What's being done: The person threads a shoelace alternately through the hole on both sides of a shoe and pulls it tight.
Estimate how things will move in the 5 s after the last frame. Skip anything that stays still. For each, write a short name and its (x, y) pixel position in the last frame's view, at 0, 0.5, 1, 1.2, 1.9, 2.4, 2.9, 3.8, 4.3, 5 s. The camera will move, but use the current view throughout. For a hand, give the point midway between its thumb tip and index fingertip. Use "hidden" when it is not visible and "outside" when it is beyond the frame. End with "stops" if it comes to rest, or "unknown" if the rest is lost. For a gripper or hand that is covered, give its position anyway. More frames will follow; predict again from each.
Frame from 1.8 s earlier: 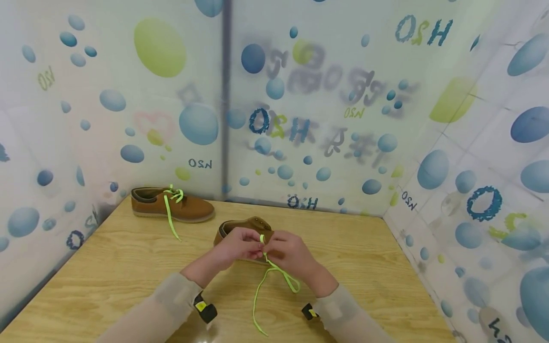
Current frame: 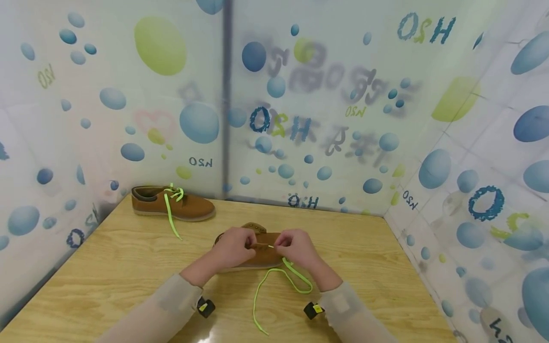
neon green shoelace: (288, 274) (283, 269) (280, 269) (280, 268) (279, 268) (278, 268) (278, 268) (275, 273) stops
left hand: (249, 250) (256, 248) (257, 249) (257, 249) (258, 249) (255, 241) (258, 243) (258, 245) (261, 246) (262, 242)

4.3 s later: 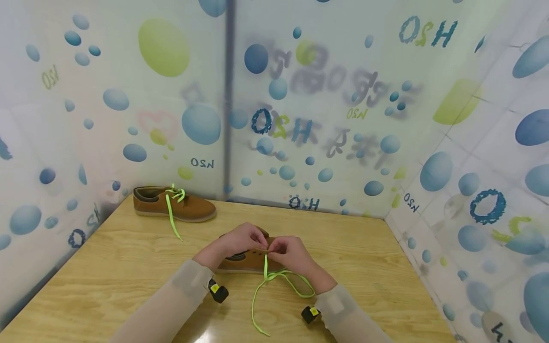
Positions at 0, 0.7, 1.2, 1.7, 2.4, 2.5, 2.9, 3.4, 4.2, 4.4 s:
neon green shoelace: (274, 275) (274, 275) (277, 272) (276, 269) (270, 260) (268, 259) (267, 256) (268, 256) (265, 261) (264, 263)
left hand: (262, 247) (263, 243) (250, 221) (231, 199) (193, 176) (187, 174) (169, 169) (168, 168) (172, 168) (172, 168)

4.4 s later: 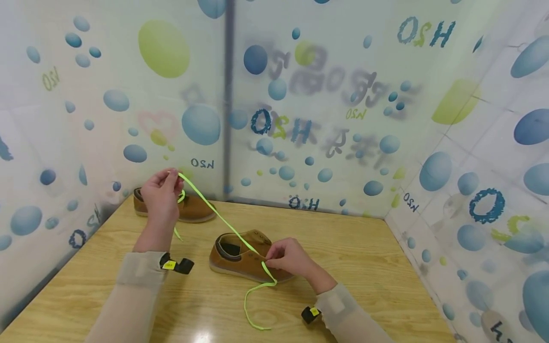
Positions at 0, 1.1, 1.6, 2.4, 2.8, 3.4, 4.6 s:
left hand: (172, 168) (186, 171) (189, 172) (212, 181) (257, 223) (258, 243) (262, 244)
right hand: (261, 264) (261, 263) (263, 260) (268, 247) stops

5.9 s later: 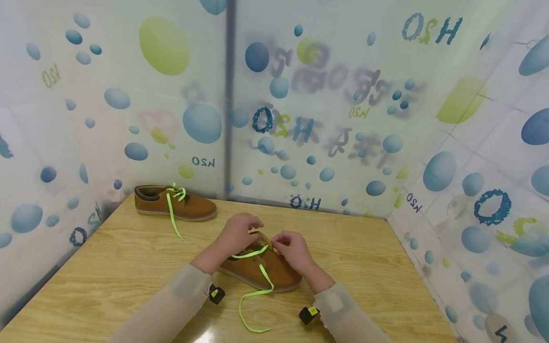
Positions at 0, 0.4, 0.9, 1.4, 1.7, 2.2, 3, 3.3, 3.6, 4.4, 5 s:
right hand: (268, 243) (274, 241) (287, 232) (302, 223) (307, 222) (321, 215) (344, 209) (345, 208) (346, 208) (342, 208) (343, 202)

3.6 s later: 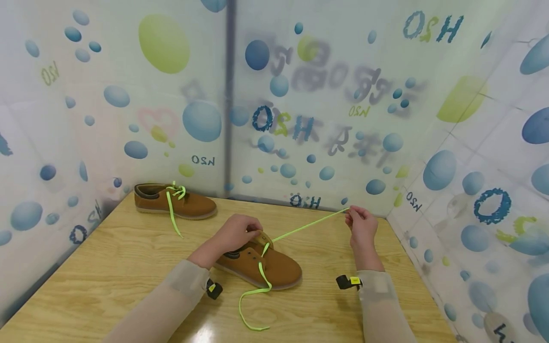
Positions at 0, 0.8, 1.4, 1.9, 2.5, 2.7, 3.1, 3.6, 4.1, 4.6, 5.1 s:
left hand: (257, 234) (256, 234) (256, 233) (255, 232) (250, 249) (244, 258) (247, 253) (253, 253) stops
right hand: (346, 207) (342, 207) (343, 201) (328, 206) (294, 233) (286, 235) (278, 240) (266, 254) (263, 256) stops

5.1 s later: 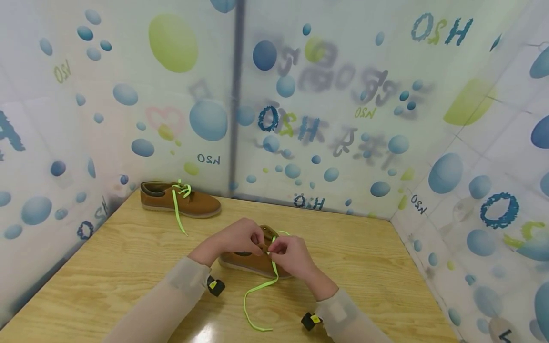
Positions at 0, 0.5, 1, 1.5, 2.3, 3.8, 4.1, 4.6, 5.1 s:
left hand: (256, 252) (257, 250) (258, 247) (255, 247) (253, 243) (238, 216) (233, 207) (228, 202) (227, 199)
right hand: (265, 254) (264, 252) (263, 254) (263, 254) (277, 250) (268, 255) stops

